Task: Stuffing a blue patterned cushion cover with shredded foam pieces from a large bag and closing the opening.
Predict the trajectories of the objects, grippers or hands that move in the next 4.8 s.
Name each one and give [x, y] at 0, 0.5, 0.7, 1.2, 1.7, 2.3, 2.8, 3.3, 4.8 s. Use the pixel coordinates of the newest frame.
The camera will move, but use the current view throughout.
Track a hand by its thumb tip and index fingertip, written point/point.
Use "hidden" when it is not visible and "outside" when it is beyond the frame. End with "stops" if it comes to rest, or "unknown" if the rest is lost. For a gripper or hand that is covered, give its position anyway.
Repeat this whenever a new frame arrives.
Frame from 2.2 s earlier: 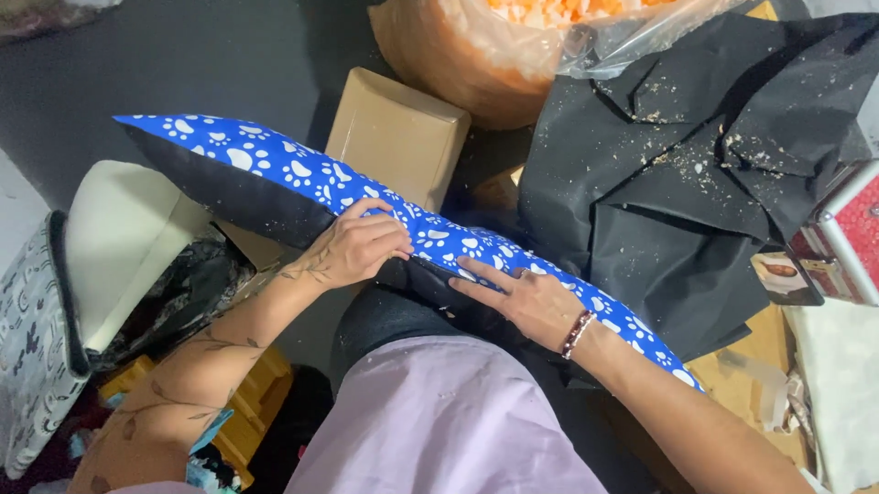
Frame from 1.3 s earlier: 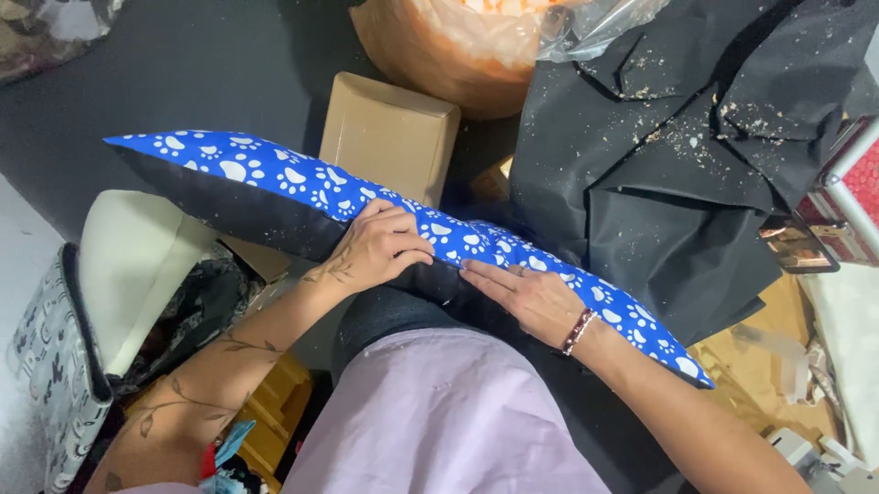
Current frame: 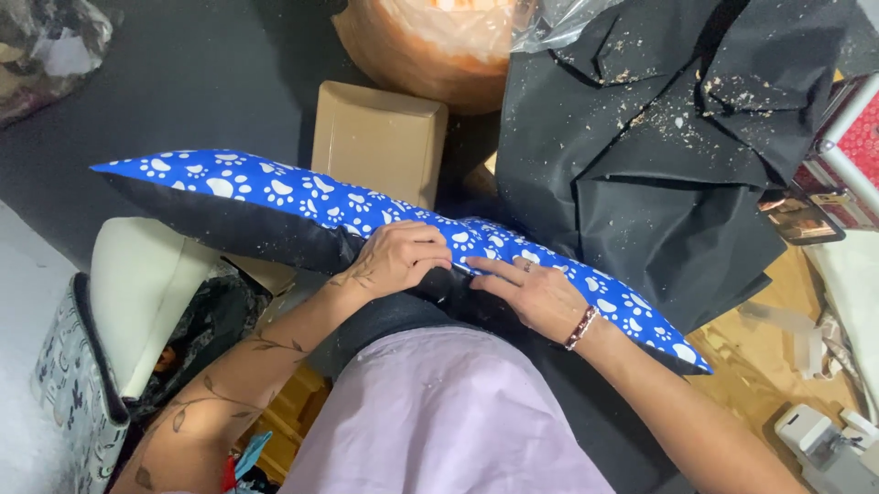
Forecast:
blue paw-print cushion with black underside: [409, 250] [412, 250] [413, 248] [416, 252] [425, 253] [437, 251] [446, 258] [443, 258] [431, 253]
left hand: [448, 255]/[452, 258] [452, 261]/[449, 261] [430, 269]/[430, 241] [415, 251]/[414, 252] [447, 272]/[446, 247] [462, 262]/[464, 262] [456, 260]/[458, 260] [458, 258]/[456, 259] [430, 253]/[433, 244]
right hand: [498, 287]/[477, 281] [451, 269]/[457, 264] [459, 265]/[464, 265] [458, 268]/[465, 270] [461, 268]/[467, 268] [461, 281]/[475, 252] [485, 283]/[495, 273] [499, 284]/[503, 282] [462, 265]/[468, 262]

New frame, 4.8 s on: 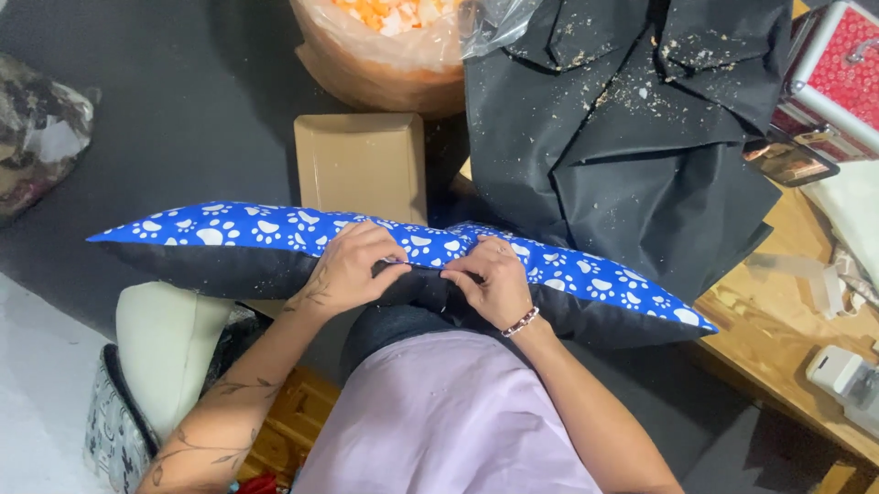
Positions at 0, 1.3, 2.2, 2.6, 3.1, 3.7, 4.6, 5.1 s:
blue paw-print cushion with black underside: [409, 268] [393, 263] [374, 265] [407, 266] [397, 266] [369, 248] [330, 242] [328, 243]
small translucent plastic pin case: [773, 262] [773, 262] [773, 262] [773, 262] [773, 262] [773, 262] [741, 284] [737, 282]
left hand: [408, 268]/[408, 258] [403, 262]/[405, 259] [405, 258]/[405, 256] [431, 257]/[427, 258] [423, 256]/[419, 255] [336, 240]/[336, 235] [287, 211]/[282, 206] [291, 231]/[287, 225]
right hand: [443, 271]/[448, 267] [754, 273]/[756, 270] [769, 283]/[776, 283] [485, 289]/[498, 288] [560, 270]/[573, 281] [686, 301]/[691, 303] [693, 295]/[697, 282] [694, 293]/[694, 284]

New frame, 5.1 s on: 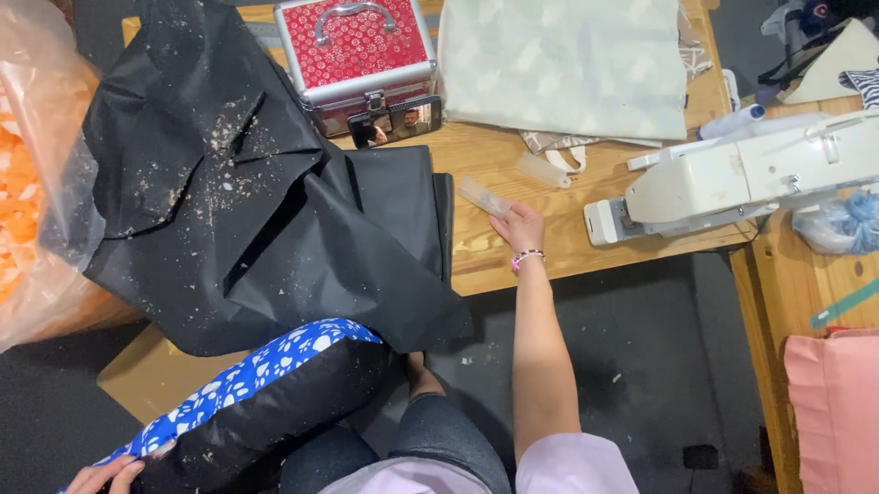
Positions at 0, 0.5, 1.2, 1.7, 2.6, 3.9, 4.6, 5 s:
blue paw-print cushion with black underside: [190, 436] [185, 441] [177, 442] [179, 439] [175, 439] [146, 468] [122, 475] [130, 469]
small translucent plastic pin case: [483, 198] [488, 189] [493, 191] [493, 190] [459, 168] stops
left hand: [138, 463]/[130, 462] [136, 462]/[130, 458] [131, 467]/[123, 461] [133, 464]/[125, 460] [131, 466]/[122, 460] [154, 442]/[152, 445] [130, 445]/[129, 444] [133, 440]/[129, 443]
right hand: [503, 211]/[501, 202] [511, 212]/[511, 201] [509, 214]/[515, 202] [511, 208]/[515, 198] [519, 226]/[525, 220] [136, 475]/[131, 473] [132, 466]/[127, 462] [136, 468]/[140, 453]

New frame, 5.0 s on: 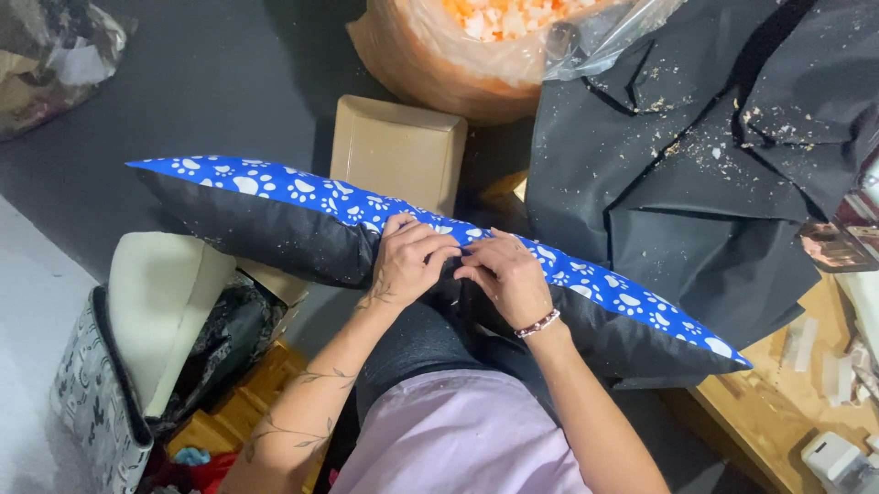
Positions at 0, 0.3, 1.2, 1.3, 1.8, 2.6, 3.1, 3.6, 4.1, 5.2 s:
blue paw-print cushion with black underside: [439, 261] [438, 263] [445, 270] [445, 271] [448, 274] [467, 262] [462, 259] [467, 265] [474, 266] [530, 293]
left hand: [459, 245]/[457, 245] [459, 248]/[454, 247] [448, 255]/[460, 259] [451, 261]/[461, 265] [456, 263]/[468, 268] [483, 262]/[486, 257] [495, 295]/[507, 250] [496, 307]/[518, 260] [527, 269]/[524, 273] [611, 318]/[613, 314]
right hand: [454, 270]/[467, 264] [457, 263]/[467, 260] [469, 266]/[473, 266] [469, 270]/[474, 268] [466, 285]/[487, 260] [538, 283]/[541, 276] [551, 280]/[550, 279] [558, 290]/[561, 276] [602, 298]/[604, 287] [633, 324]/[629, 316]

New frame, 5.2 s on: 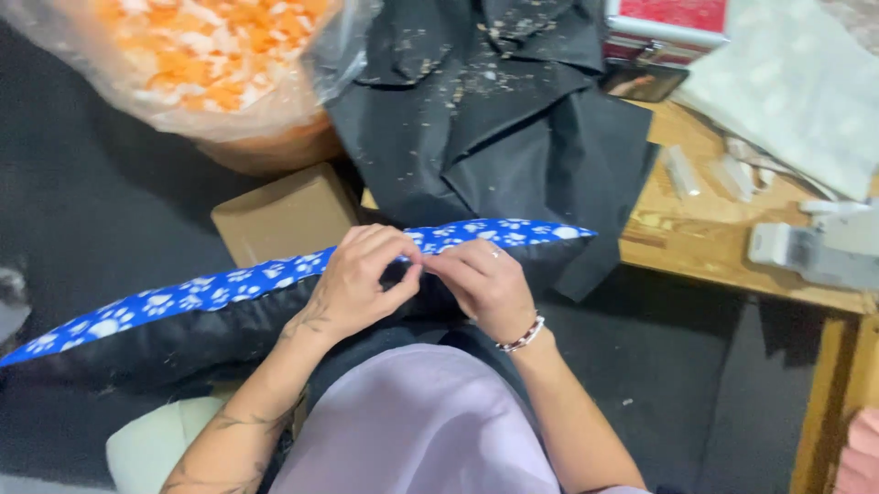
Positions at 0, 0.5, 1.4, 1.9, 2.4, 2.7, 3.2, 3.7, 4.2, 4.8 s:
blue paw-print cushion with black underside: [323, 295] [328, 305] [341, 311] [363, 330] [404, 356] [406, 355] [406, 339] [393, 326] [369, 325] [309, 292]
left hand: [422, 267]/[420, 263] [366, 257]/[362, 248] [377, 289]/[384, 285] [384, 315]/[397, 291] [453, 368]/[447, 327] [468, 378]/[462, 331] [486, 340]/[471, 308] [471, 324]/[462, 295] [439, 323]/[439, 279] [334, 264]/[339, 232]
right hand: [438, 261]/[429, 257] [654, 214]/[654, 211] [369, 349]/[355, 326] [374, 373]/[382, 359] [389, 425]/[424, 400] [391, 430]/[403, 408] [398, 398]/[418, 376] [407, 381]/[422, 363] [394, 362]/[411, 341] [352, 307]/[355, 278]

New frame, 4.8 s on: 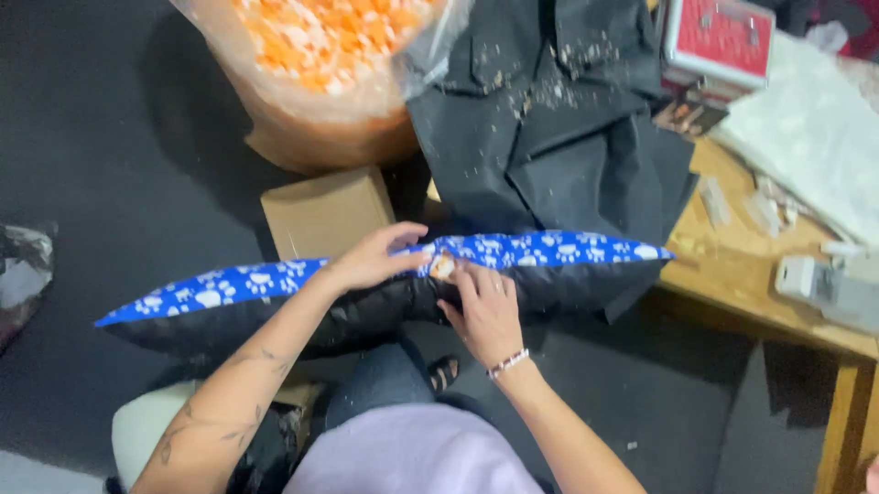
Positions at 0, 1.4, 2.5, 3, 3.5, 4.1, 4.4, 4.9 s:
blue paw-print cushion with black underside: [391, 285] [356, 237] stops
handful of orange and white shredded foam: hidden [324, 86] [337, 40] [325, 70] [321, 68] [320, 53] [326, 68] [302, 63]
left hand: [427, 260]/[426, 232] [319, 91]/[312, 79] [326, 20]/[340, 36] [298, 29]/[316, 37] [327, 55]/[340, 63] [312, 42]/[340, 58] [314, 54]/[333, 67] [306, 59]/[311, 65]
right hand: [439, 305]/[452, 275] [341, 113]/[329, 81] [352, 32]/[352, 34] [329, 15]/outside [320, 36]/[316, 20] [311, 20]/outside [305, 33]/[302, 11] [301, 55]/[279, 23]

